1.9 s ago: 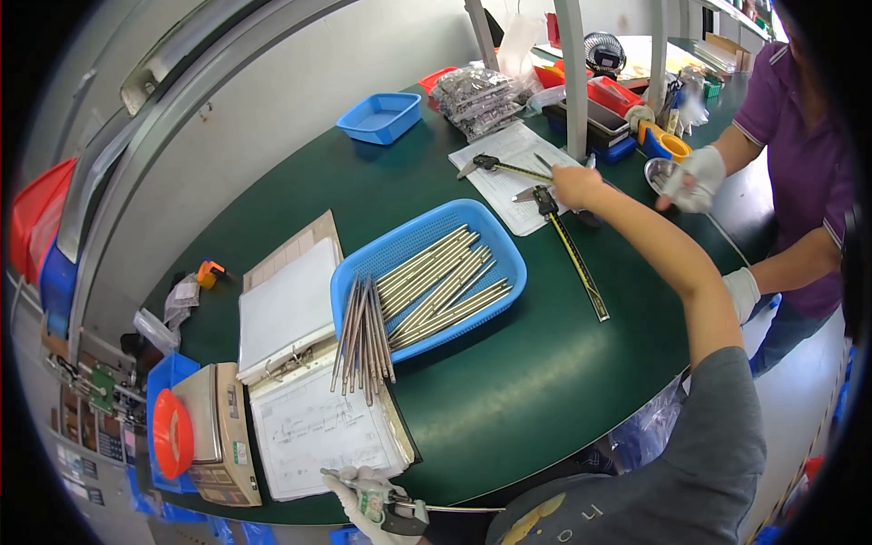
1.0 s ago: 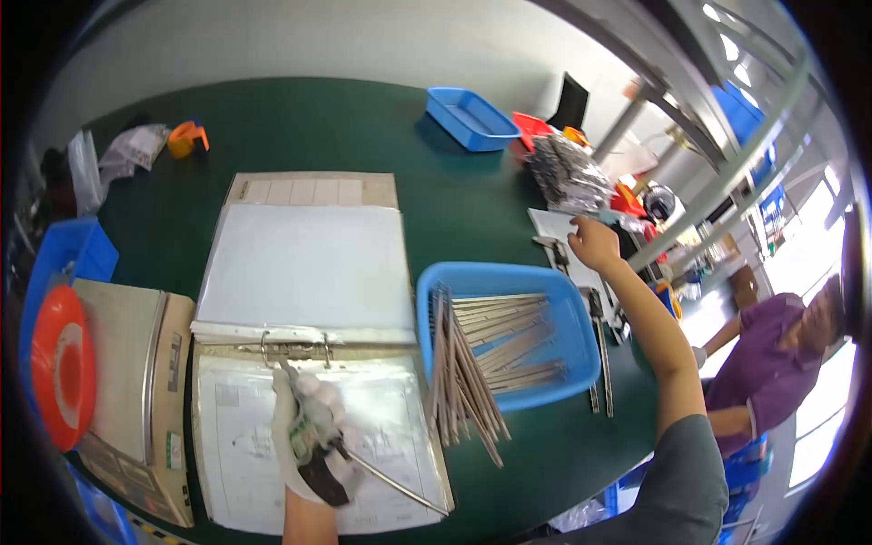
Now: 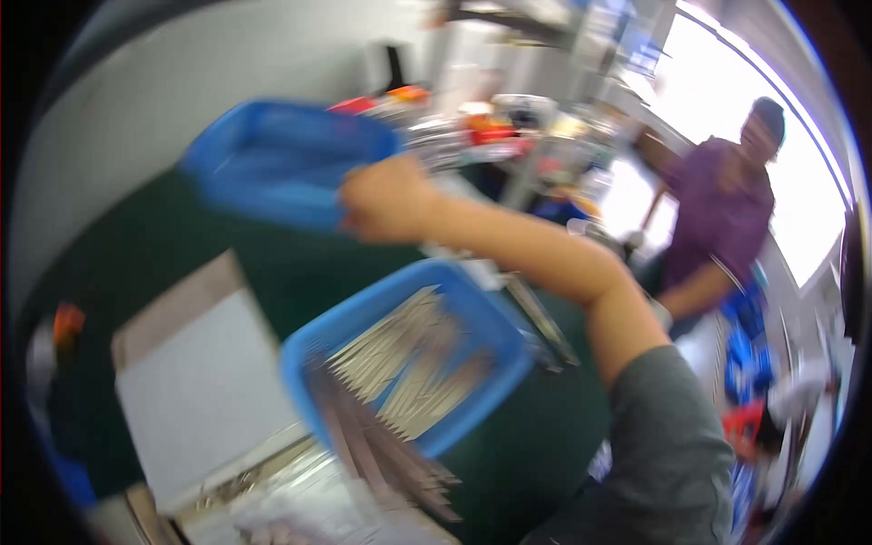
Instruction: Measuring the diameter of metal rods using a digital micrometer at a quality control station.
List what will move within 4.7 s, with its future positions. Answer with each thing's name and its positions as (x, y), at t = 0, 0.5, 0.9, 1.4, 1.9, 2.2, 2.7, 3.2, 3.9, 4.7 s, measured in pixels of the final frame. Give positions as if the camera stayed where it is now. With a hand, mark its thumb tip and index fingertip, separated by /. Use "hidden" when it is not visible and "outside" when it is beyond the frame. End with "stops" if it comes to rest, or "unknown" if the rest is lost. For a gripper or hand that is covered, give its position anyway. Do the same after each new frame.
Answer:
empty blue plastic basket: (289, 163) (648, 264) (692, 225) hidden hidden hidden hidden hidden hidden hidden
digital micrometer: outside outside outside outside outside outside (521, 504) (537, 459) (543, 456) (548, 468)
steel rod: hidden hidden outside outside outside outside (545, 544) outside outside (510, 539)
left hand: outside outside outside outside outside outside (521, 526)/(479, 499) outside/(456, 532) outside/(511, 539) (480, 532)/(522, 531)
right hand: (360, 229)/(368, 210) (643, 331)/(654, 320) (648, 312)/(662, 287) (541, 473)/(520, 469) (542, 536)/(510, 536) outside (534, 514)/(509, 494) (537, 443)/(517, 473) (531, 405)/(530, 472) (521, 423)/(534, 489)

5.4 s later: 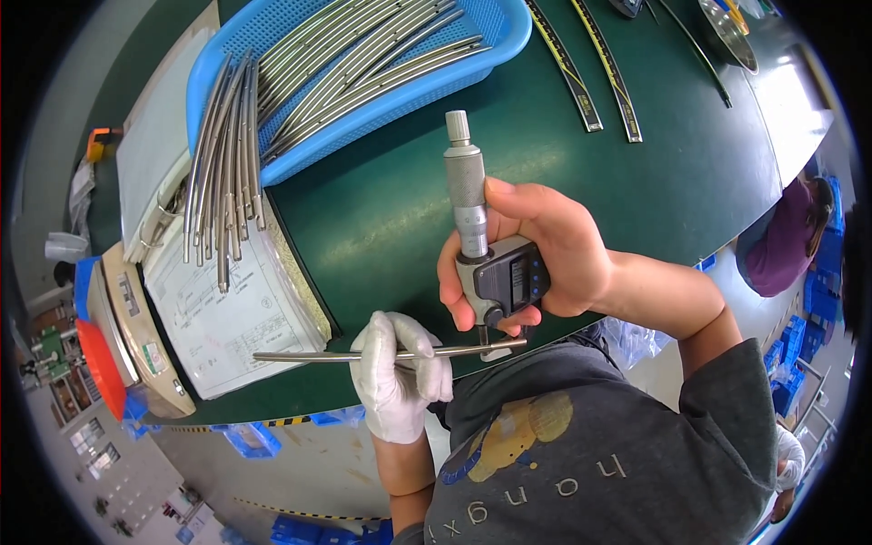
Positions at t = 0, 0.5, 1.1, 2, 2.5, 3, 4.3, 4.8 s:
digital micrometer: (497, 277) (495, 273) (500, 270) (502, 266) (498, 267) (501, 266) (507, 227) (503, 246)
steel rod: (391, 356) (387, 356) (419, 348) (441, 341) (446, 342) (476, 342) (336, 360) (431, 336)
left hand: (364, 318)/(419, 354) (290, 348)/(339, 364) (320, 331)/(380, 347) (345, 325)/(411, 341) (333, 326)/(392, 340) (347, 317)/(402, 340) (318, 347)/(329, 336) (402, 324)/(442, 320)
right hand: (490, 169)/(455, 301) (481, 170)/(450, 301) (495, 166)/(453, 295) (500, 153)/(454, 283) (492, 157)/(448, 292) (504, 151)/(450, 286) (515, 125)/(461, 229) (503, 142)/(454, 257)

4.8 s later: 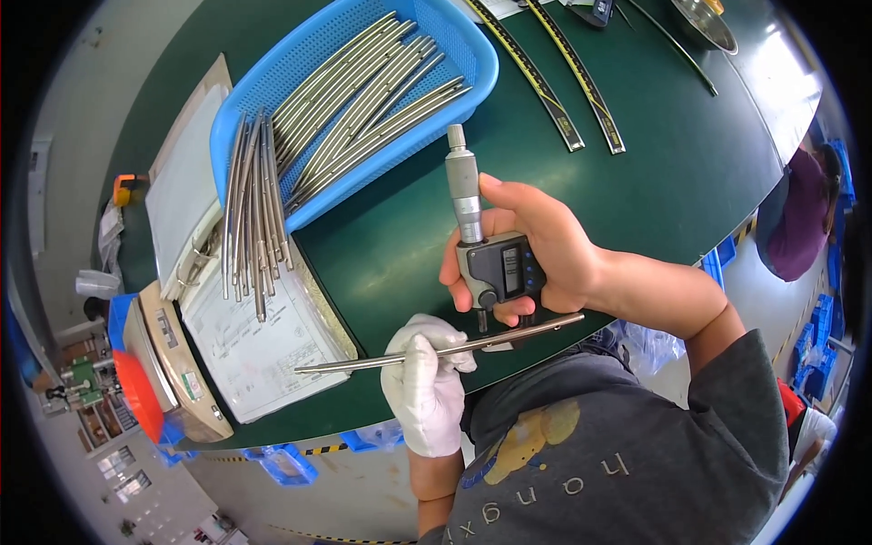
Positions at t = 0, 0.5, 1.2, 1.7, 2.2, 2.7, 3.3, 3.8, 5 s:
digital micrometer: (496, 267) (494, 273) (483, 284) (488, 286) (487, 288) (492, 283) (489, 287) (485, 290) (495, 287)
steel rod: (440, 352) (454, 349) (464, 357) (449, 361) (446, 365) (447, 362) (433, 365) (432, 364) (410, 366)
left hand: (414, 343)/(450, 337) (445, 342)/(458, 336) (418, 354)/(452, 352) (400, 362)/(434, 361) (423, 363)/(446, 357) (436, 357)/(449, 353) (424, 361)/(440, 356) (436, 357)/(451, 353) (404, 357)/(428, 358)
right hand: (486, 175)/(455, 281) (485, 183)/(451, 285) (462, 193)/(442, 306) (473, 197)/(442, 300) (462, 200)/(446, 313) (477, 188)/(446, 307) (471, 189)/(448, 312) (472, 189)/(445, 314) (472, 191)/(454, 315)

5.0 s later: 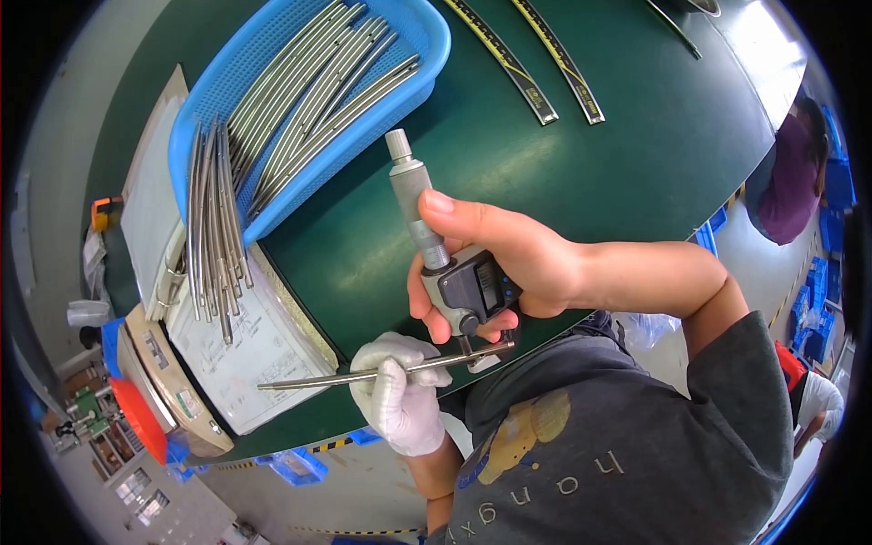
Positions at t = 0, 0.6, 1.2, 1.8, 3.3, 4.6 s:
digital micrometer: (466, 286) (466, 283) (467, 281) (466, 271) (457, 303) (464, 283)
steel rod: (388, 372) (372, 378) (361, 380) (318, 411) hidden hidden
steel rod: hidden hidden hidden hidden (141, 33) (370, 382)
left hand: (381, 363)/(408, 360) (364, 369)/(387, 366) (349, 375)/(374, 371) (250, 420)/(302, 415) (181, 55)/(184, 59) (394, 382)/(388, 377)
right hand: (430, 182)/(427, 317) (432, 181)/(426, 316) (439, 183)/(423, 310) (452, 164)/(425, 287) (422, 248)/(417, 310) (440, 186)/(420, 301)

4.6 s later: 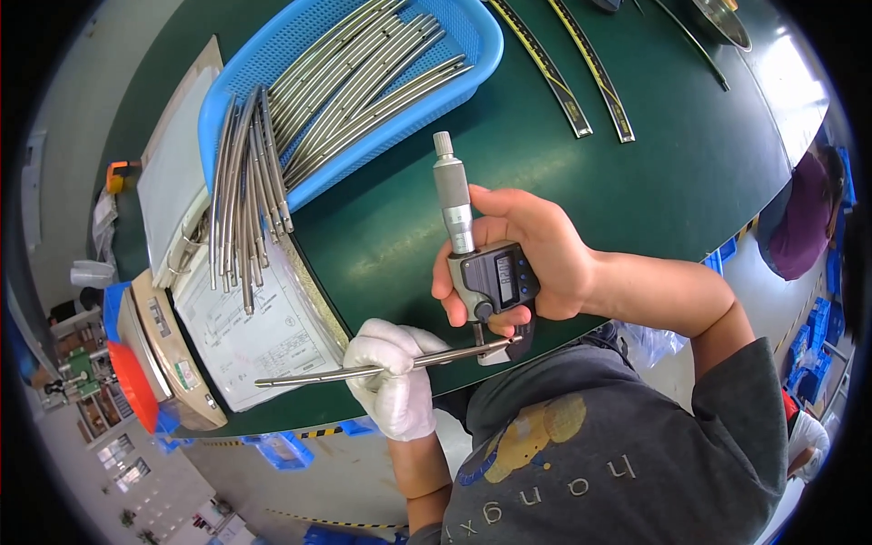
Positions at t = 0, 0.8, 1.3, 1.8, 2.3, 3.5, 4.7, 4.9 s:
digital micrometer: (489, 279) (487, 281) (490, 278) (521, 245) (531, 219) (486, 274) stops
steel rod: (384, 368) (385, 371) (392, 368) (400, 339) (411, 320) (408, 353) (447, 348) (448, 349)
left hand: (410, 370)/(402, 365) (399, 373)/(398, 374) (400, 370)/(401, 371) (450, 335)/(450, 337) (448, 310)/(463, 317) (366, 339)/(418, 348) (373, 337)/(433, 344) (369, 341)/(431, 345)
right hand: (476, 184)/(445, 292) (470, 194)/(441, 300) (469, 190)/(450, 299) (511, 164)/(490, 248) (517, 136)/(501, 213) (475, 166)/(444, 292) (475, 170)/(446, 292) (466, 178)/(444, 293)

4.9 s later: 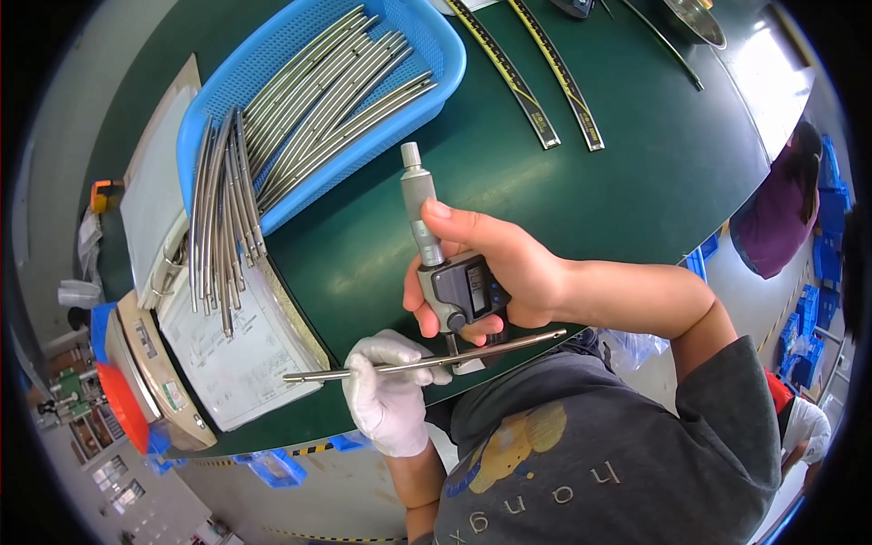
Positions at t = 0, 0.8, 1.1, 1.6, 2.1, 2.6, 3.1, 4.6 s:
digital micrometer: (459, 289) (461, 292) (464, 290) (466, 289) (465, 288) (462, 287) (461, 294) (477, 245)
steel rod: (425, 364) (451, 363) (454, 362) (484, 355) (499, 352) (518, 347) (540, 344) hidden
left hand: (347, 359)/(408, 361) (338, 366)/(408, 363) (314, 366)/(381, 369) (353, 359)/(424, 363) (338, 360)/(412, 364) (347, 362)/(421, 362) (390, 361)/(442, 374) (332, 363)/(359, 343)
right hand: (433, 195)/(417, 309) (433, 202)/(422, 315) (441, 195)/(421, 311) (439, 196)/(423, 309) (444, 194)/(418, 306) (433, 197)/(422, 315) (435, 205)/(417, 316) (469, 150)/(433, 249)

